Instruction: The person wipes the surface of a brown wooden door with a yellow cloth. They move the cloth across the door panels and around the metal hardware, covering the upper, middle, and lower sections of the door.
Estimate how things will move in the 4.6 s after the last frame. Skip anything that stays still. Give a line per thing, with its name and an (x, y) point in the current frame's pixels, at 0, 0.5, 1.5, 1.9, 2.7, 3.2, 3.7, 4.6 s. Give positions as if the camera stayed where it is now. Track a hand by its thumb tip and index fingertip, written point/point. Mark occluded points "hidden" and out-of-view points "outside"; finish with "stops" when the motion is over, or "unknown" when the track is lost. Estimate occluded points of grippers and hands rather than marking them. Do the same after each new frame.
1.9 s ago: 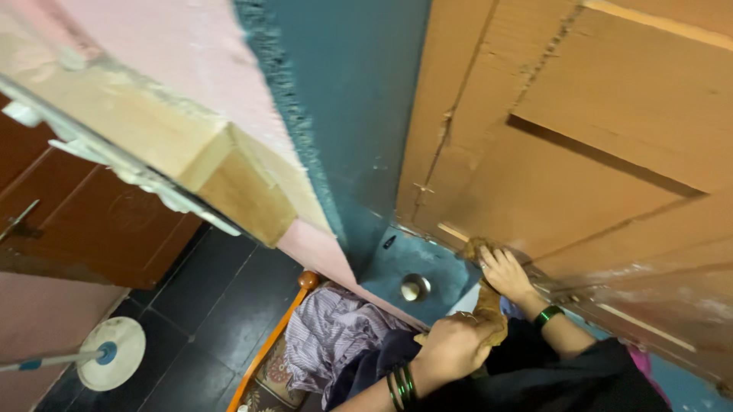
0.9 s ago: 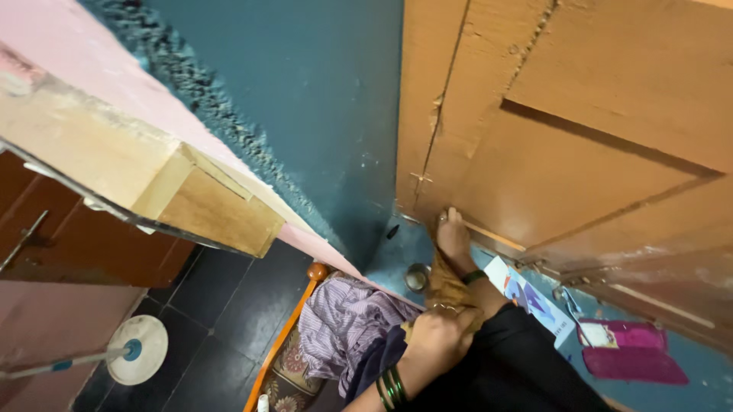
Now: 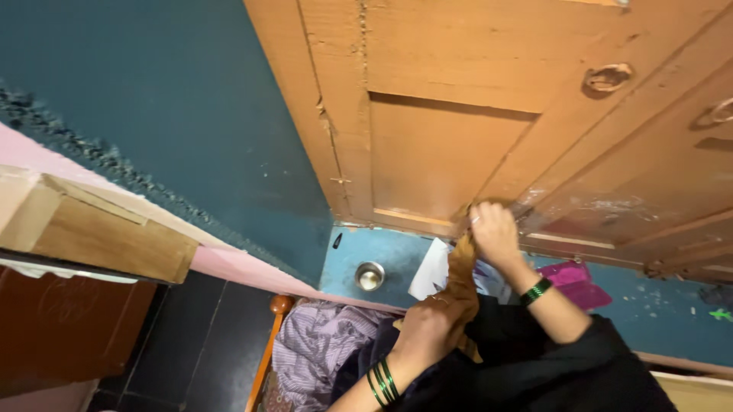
yellow-brown cloth: (462, 275) (486, 263) (565, 224) (515, 256) (486, 278) (479, 274) (489, 274) (481, 277)
left hand: (466, 323)/(468, 309) (492, 327)/(496, 309) (543, 330)/(559, 310) (525, 320)/(535, 303) (488, 309)/(491, 302) (490, 313)/(495, 297) (497, 309)/(500, 290) (483, 313)/(487, 295)
right hand: (478, 222)/(476, 209) (502, 212)/(497, 197) (631, 128)/(641, 101) (528, 201)/(543, 189) (486, 243)/(491, 234) (510, 238)/(515, 233) (497, 228)/(509, 217) (489, 238)/(496, 241)

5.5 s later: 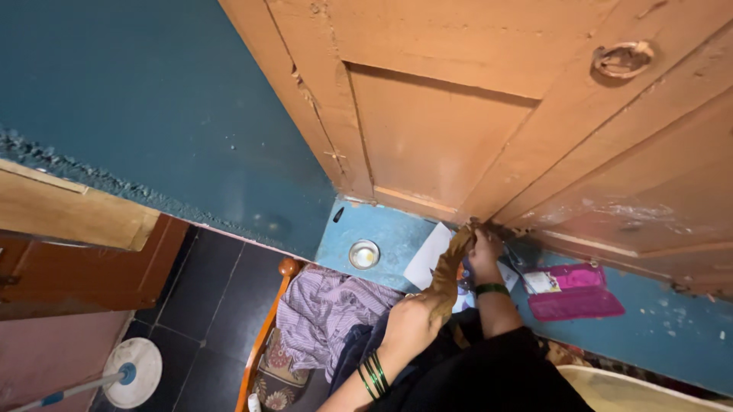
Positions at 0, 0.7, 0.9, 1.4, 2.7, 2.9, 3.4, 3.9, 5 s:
yellow-brown cloth: (448, 269) (445, 275) (441, 274) (436, 273) (379, 241) (369, 237) (331, 226) (404, 238) (413, 248)
left hand: (438, 316)/(444, 299) (432, 308)/(439, 288) (429, 303)/(435, 284) (422, 301)/(428, 284) (374, 279)/(378, 273) (368, 277)/(372, 268) (337, 270)/(340, 254) (384, 286)/(388, 273) (395, 289)/(401, 279)
right hand: (475, 226)/(479, 224) (454, 226)/(455, 219) (447, 228)/(452, 215) (435, 230)/(440, 223) (391, 198)/(384, 195) (383, 192)/(375, 190) (332, 181)/(323, 181) (425, 192)/(421, 190) (422, 202)/(416, 200)

